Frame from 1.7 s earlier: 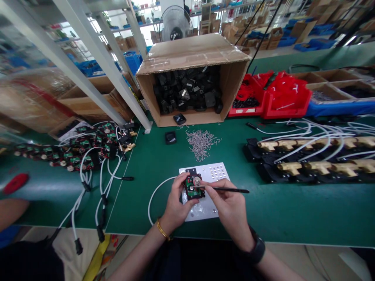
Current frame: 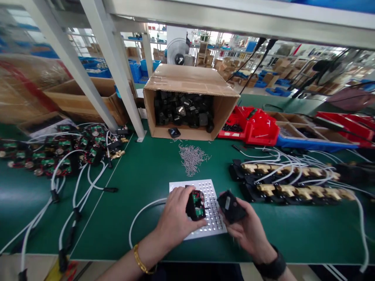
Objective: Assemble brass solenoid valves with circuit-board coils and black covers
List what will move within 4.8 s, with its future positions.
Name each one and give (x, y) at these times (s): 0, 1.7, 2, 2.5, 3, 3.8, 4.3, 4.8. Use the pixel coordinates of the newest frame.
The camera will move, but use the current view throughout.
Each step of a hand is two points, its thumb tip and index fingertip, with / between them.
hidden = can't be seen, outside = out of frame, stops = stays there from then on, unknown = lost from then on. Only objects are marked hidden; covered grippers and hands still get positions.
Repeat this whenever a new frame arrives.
brass solenoid valve with white cable: (196, 205) (193, 197) (203, 201) (193, 192) stops
black plastic cover: (231, 207) (193, 200) (214, 207) hidden hidden hidden hidden hidden
thin black hand tool: hidden (208, 203) (225, 199) hidden hidden (205, 174) hidden hidden
left hand: (206, 223)/(196, 190) (198, 217)/(188, 187) (175, 204)/(174, 184) (142, 148)/(142, 147) (182, 165)/(184, 163) (167, 181)/(162, 187) (176, 182)/(172, 187) (178, 184)/(180, 184)
right hand: (233, 199)/(222, 197) (192, 207)/(193, 201) (213, 216)/(207, 205) (203, 201)/(192, 195) (201, 170)/(202, 171) (196, 182)/(196, 182) unknown

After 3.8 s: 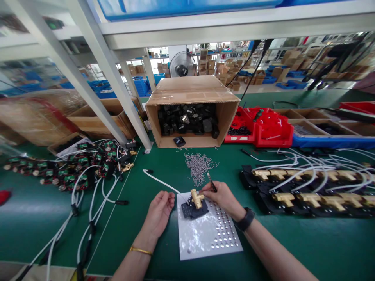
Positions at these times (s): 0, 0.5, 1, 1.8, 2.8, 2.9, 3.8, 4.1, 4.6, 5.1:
thin black hand tool: (212, 183) hidden hidden (219, 157) hidden hidden (210, 215) (211, 215) (212, 213) (210, 210)
left hand: (172, 193)/(168, 199) (182, 193)/(179, 198) (185, 195)/(187, 195) (187, 193)/(190, 195) (189, 191)/(190, 192) (189, 193)/(191, 193) (188, 195)/(190, 198) (185, 199)/(190, 201) (184, 186)/(188, 183) (179, 183)/(180, 181)

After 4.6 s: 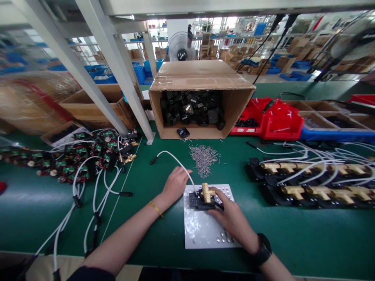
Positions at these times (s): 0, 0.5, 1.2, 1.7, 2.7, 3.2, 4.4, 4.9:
brass solenoid valve with white cable: (203, 198) (202, 197) (201, 196) (201, 197) (216, 199) (215, 200) (214, 198) (225, 200)
thin black hand tool: (219, 205) (218, 203) (216, 205) (217, 205) hidden hidden (226, 212) hidden
left hand: (190, 178)/(194, 176) (184, 175)/(186, 174) (193, 206)/(194, 208) (182, 196)/(181, 200) (190, 198)/(191, 196) (197, 200)/(198, 200) (204, 195)/(196, 191) (232, 159)/(227, 151)
right hand: (212, 210)/(209, 190) (211, 209)/(209, 189) (208, 209)/(208, 190) (210, 209)/(208, 189) (214, 208)/(219, 196) (216, 209)/(219, 196) (217, 211)/(222, 190) (225, 217)/(225, 190)

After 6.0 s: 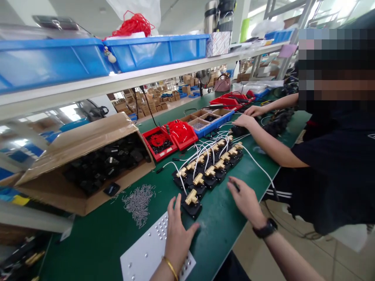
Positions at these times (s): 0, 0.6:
left hand: (193, 222)/(179, 198) (194, 214)/(191, 200)
right hand: (228, 185)/(227, 179) (237, 154)/(239, 149)

